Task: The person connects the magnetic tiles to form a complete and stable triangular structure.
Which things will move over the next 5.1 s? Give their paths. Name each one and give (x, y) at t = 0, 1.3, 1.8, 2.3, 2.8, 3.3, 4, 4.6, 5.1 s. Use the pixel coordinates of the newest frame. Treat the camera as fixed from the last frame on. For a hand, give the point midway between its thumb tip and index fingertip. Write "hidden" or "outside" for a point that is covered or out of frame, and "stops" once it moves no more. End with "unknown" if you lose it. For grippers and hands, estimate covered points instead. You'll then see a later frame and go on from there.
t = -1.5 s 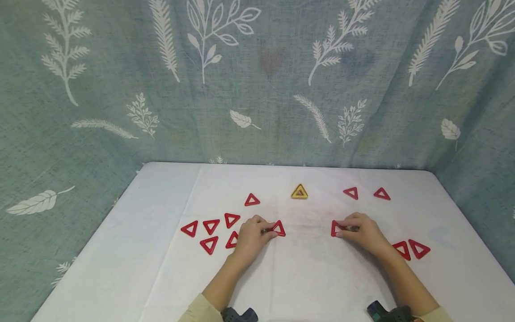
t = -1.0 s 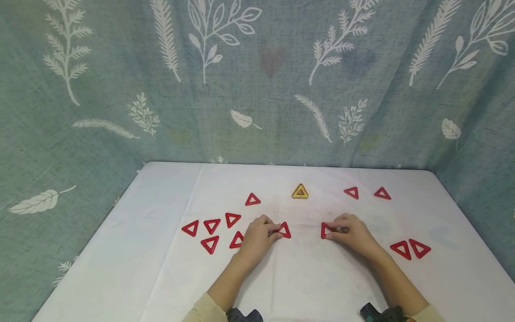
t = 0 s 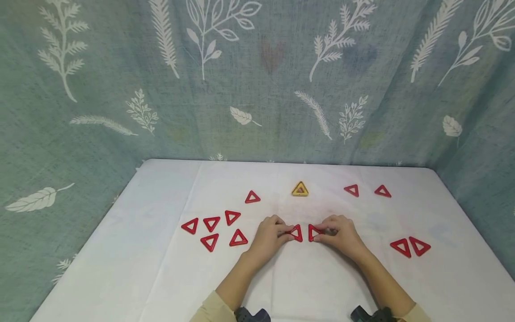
red and yellow triangular magnetic tile: (238, 238) (238, 238) (238, 238) (240, 238) (240, 240) (247, 241) (263, 235) (277, 235) (285, 237)
left hand: (284, 231) (285, 234) (267, 242) (236, 237) (231, 239) (240, 240) (255, 235) (268, 237) (273, 239)

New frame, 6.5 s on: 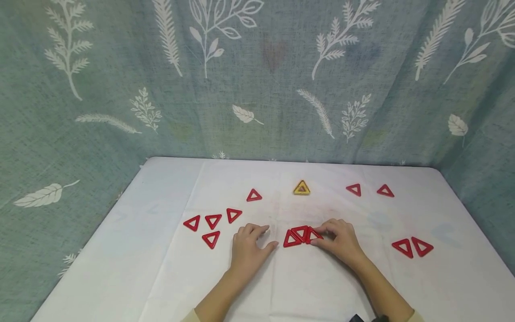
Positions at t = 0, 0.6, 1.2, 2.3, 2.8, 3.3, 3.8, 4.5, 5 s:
red and yellow triangular magnetic tile: (291, 240) (291, 240) (291, 240) (292, 243) (292, 244) (292, 249) (293, 250) (295, 249) (298, 249)
red and yellow triangular magnetic tile: (254, 196) (254, 196) (254, 196) (269, 206) (280, 214) (287, 221) (290, 228) stops
left hand: (264, 234) (253, 201) (252, 200) (262, 207) (271, 214) (278, 221) (282, 229) (278, 230) (278, 230)

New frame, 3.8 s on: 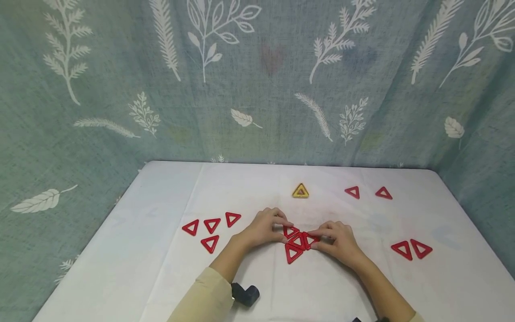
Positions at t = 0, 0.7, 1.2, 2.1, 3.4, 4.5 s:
red and yellow triangular magnetic tile: (310, 240) (307, 237) (309, 235) (308, 235) (300, 237) (303, 240)
red and yellow triangular magnetic tile: (292, 253) (295, 253) (297, 252) (297, 253) (294, 253) (286, 245)
left hand: (281, 232) (277, 234) (277, 233) (275, 232) (281, 236) (279, 244)

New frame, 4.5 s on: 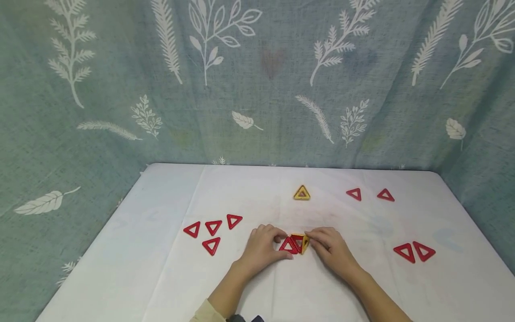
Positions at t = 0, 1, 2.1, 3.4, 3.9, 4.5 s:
red and yellow triangular magnetic tile: (297, 245) (296, 244) (299, 242) (301, 216) (302, 208) (302, 209)
red and yellow triangular magnetic tile: (305, 242) (301, 244) (301, 240) (302, 214) (303, 206) (302, 207)
red and yellow triangular magnetic tile: (287, 247) (288, 239) (296, 238) (299, 212) (300, 205) (301, 205)
red and yellow triangular magnetic tile: (298, 241) (296, 239) (301, 237) (303, 212) (304, 205) (304, 205)
left hand: (280, 246) (277, 238) (283, 241) (286, 216) (287, 208) (282, 211)
right hand: (297, 238) (297, 244) (298, 244) (299, 219) (299, 210) (301, 209)

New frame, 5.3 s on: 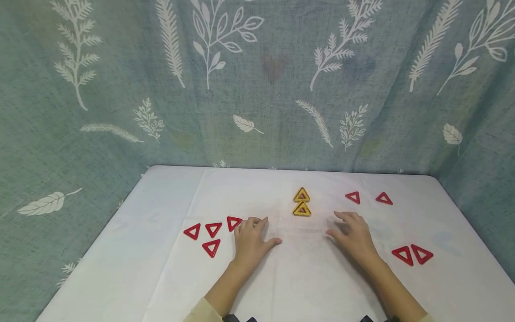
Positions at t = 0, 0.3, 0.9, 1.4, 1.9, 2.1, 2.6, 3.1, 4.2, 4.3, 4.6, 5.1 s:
red triangular magnetic tile: (233, 223) (234, 223) (234, 223) (234, 223) (239, 225) (242, 227) (249, 230) (258, 236) (278, 242) (280, 243) (289, 245) (300, 249)
red triangular magnetic tile: (403, 255) (403, 255) (403, 255) (403, 255) (402, 255) (399, 255) (387, 253) (376, 253) (337, 247) (335, 248) (328, 248) (314, 251)
left hand: (265, 228) (247, 222) (229, 220) (226, 220) (230, 223) (233, 224) (239, 229) (248, 237) (267, 240) (270, 241) (278, 243) (289, 248)
right hand: (320, 222) (336, 226) (368, 242) (386, 253) (388, 251) (387, 251) (375, 252) (366, 254) (327, 247) (324, 247) (317, 248) (303, 251)

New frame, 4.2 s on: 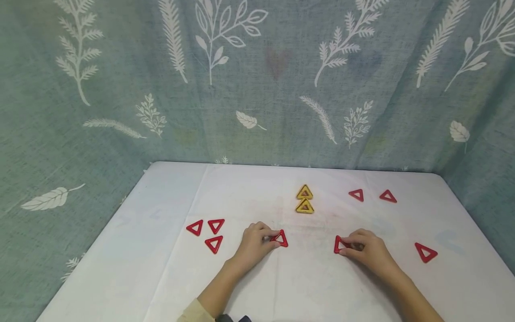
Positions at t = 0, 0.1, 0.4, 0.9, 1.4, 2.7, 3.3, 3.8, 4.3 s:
red triangular magnetic tile: (280, 239) (283, 240) (291, 242) (302, 247) stops
red triangular magnetic tile: (340, 245) (338, 245) (331, 246) (317, 248) stops
left hand: (270, 237) (272, 238) (280, 240) (292, 245) (298, 248) stops
right hand: (330, 245) (327, 245) (319, 246) (305, 248) (311, 231) (380, 230) (411, 241) (419, 250) (411, 255)

